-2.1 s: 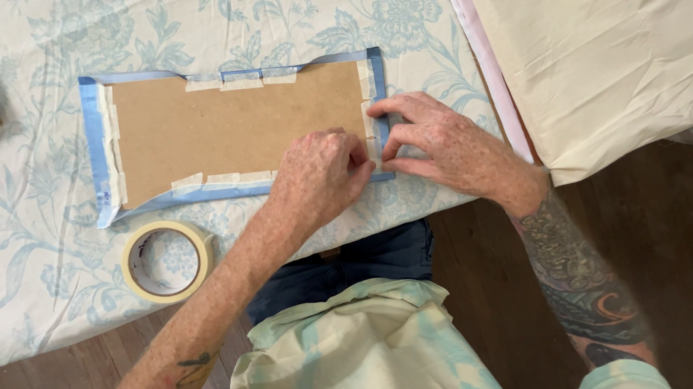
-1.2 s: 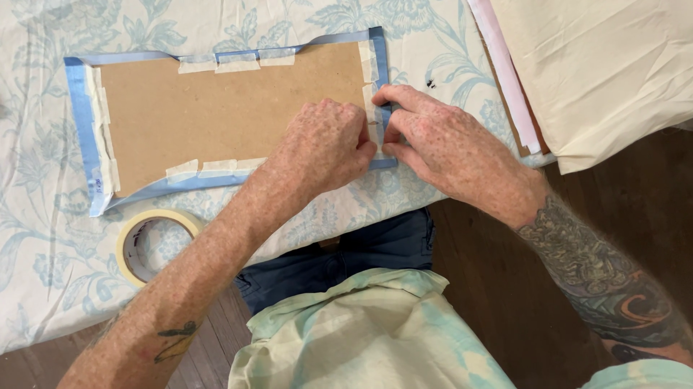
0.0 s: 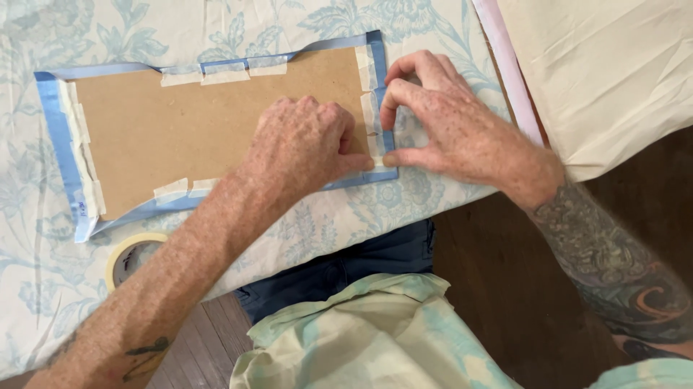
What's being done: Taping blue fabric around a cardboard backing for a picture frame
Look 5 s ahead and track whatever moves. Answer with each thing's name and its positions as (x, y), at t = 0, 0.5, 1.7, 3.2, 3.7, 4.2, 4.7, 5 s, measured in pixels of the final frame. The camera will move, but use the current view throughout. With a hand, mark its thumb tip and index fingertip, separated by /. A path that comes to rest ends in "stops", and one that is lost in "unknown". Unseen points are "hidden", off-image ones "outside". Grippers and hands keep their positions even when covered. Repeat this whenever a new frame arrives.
cardboard backing wrapped in blue fabric: (222, 128) (222, 128) (222, 128) outside outside (188, 120) (194, 164) (194, 164)
left hand: (370, 164)/(339, 160) (356, 156)/(344, 156) (350, 194)/(368, 175) outside outside (269, 172)/(298, 158) (275, 259)/(262, 231) (203, 300)/(178, 280)
right hand: (387, 168)/(391, 131) (396, 157)/(392, 143) (420, 176)/(389, 168) (436, 40)/(417, 12) outside (397, 158)/(382, 137) (378, 207)/(377, 197) (221, 277)/(185, 247)

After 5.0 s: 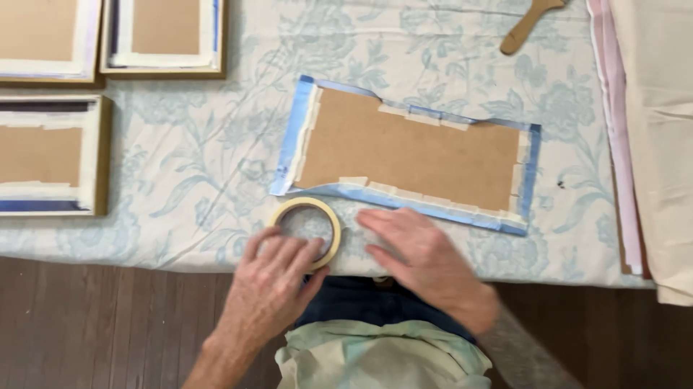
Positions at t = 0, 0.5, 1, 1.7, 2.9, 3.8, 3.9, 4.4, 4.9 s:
roll of masking tape: (304, 232) (286, 248) (287, 258) (219, 236) (180, 189) stops
short strip of masking tape: hidden hidden (331, 265) (295, 303) (402, 236) (366, 213) (359, 216) (351, 214) (353, 215)
left hand: (326, 267)/(323, 241) (312, 276)/(314, 246) (321, 275)/(330, 254) (258, 240)/(256, 224) (342, 239)/(331, 206) (337, 218)/(344, 216) stops
right hand: (365, 251)/(356, 216) (333, 242)/(335, 240) (331, 264)/(330, 251) (289, 313)/(291, 305) (402, 245)/(391, 239) (366, 213)/(367, 211) (361, 220)/(357, 195) (355, 212)/(364, 205) (355, 217)/(362, 205)

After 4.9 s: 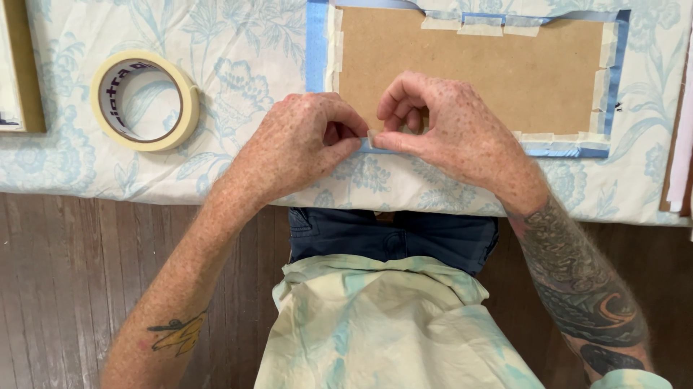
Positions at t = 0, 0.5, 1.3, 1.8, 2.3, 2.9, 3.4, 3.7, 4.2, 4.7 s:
left hand: (354, 142)/(362, 140) (377, 144)/(358, 147) (355, 145)/(356, 141) (355, 142)/(354, 142) (367, 138)/(355, 142) (358, 135)/(354, 137) (354, 138)/(341, 133) (347, 148)/(338, 147) (356, 145)/(328, 137) (352, 141)/(329, 134)
right hand: (374, 141)/(384, 126) (371, 140)/(381, 121) (376, 145)/(386, 139) (395, 132)/(385, 123) (379, 139)/(386, 137) (383, 139)/(389, 137) (381, 144)/(387, 139) (384, 147)/(394, 133) (398, 134)/(401, 129) (388, 143)/(406, 131)

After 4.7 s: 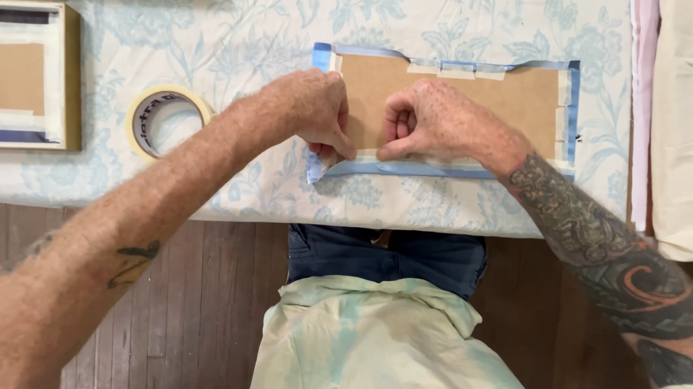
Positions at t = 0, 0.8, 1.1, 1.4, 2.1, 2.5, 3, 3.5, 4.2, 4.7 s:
left hand: (347, 159)/(326, 152) (351, 162)/(348, 152) (356, 174)/(348, 156) (358, 172)/(347, 155) (357, 157)/(348, 160) (354, 157)/(349, 161) (354, 157)/(346, 160) (352, 154)/(344, 159) (351, 155)/(345, 160) (356, 150)/(345, 153)
right hand: (378, 160)/(394, 149) (392, 153)/(385, 147) (373, 150)/(370, 148) (372, 157)/(371, 151) (379, 146)/(379, 144) (375, 151)/(377, 151) (375, 150)/(377, 150) (373, 147)/(372, 148) (370, 161)/(366, 153) (369, 158)/(371, 144)

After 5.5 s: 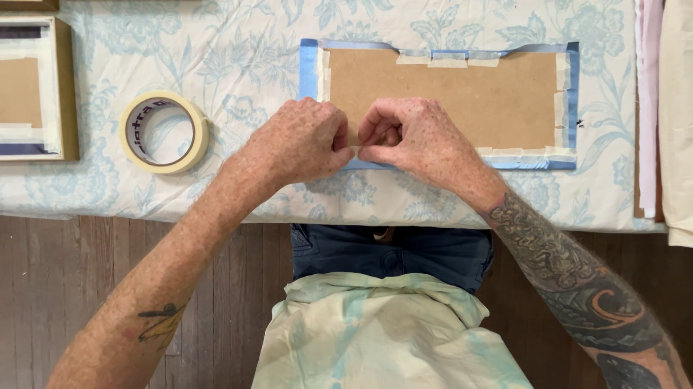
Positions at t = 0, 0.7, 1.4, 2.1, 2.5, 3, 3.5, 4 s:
roll of masking tape: (163, 131) (163, 131) (163, 131) (163, 131) (163, 131) (170, 133) (178, 134) (179, 133)
short strip of masking tape: hidden hidden hidden hidden hidden (211, 129) (229, 128) (234, 129)
left hand: (349, 149)/(333, 156) (349, 143)/(338, 154) (349, 161)/(321, 123) (341, 124)/(332, 117) (214, 178)/(185, 136) (208, 157)/(202, 117) (222, 151)/(217, 113) (228, 135)/(230, 130)
right hand: (362, 159)/(364, 143) (354, 160)/(360, 142) (370, 147)/(383, 135) (389, 134)/(391, 121) (248, 153)/(222, 112) (224, 134)/(210, 122) (230, 136)/(219, 118) (228, 133)/(224, 121)

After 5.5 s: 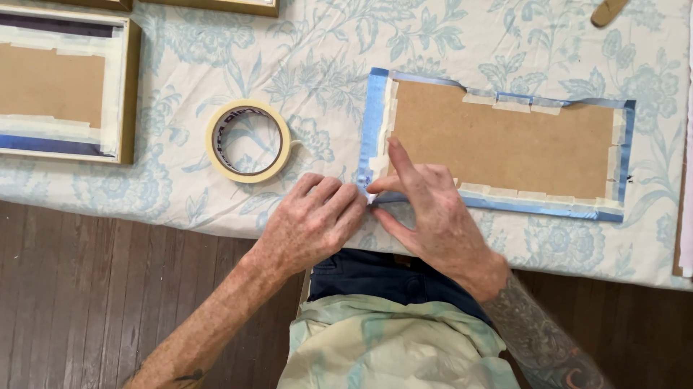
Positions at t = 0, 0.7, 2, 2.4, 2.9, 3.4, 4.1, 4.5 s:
short strip of masking tape: (392, 140) (390, 112) (381, 115) (381, 112) (380, 116) (389, 113) (423, 175) (422, 176)
left hand: (358, 195)/(351, 205) (363, 192)/(369, 172) (368, 188)/(356, 180) (365, 179)/(356, 182) (362, 177)/(354, 180) (367, 178)/(360, 176) (376, 192)/(374, 186) (370, 192)/(373, 178)
right hand: (373, 207)/(391, 146) (368, 188)/(387, 113) (374, 185)/(377, 114) (381, 183)/(379, 110) (389, 185)/(375, 116) (390, 185)/(385, 112) (433, 181)/(420, 176) (416, 185)/(409, 163)

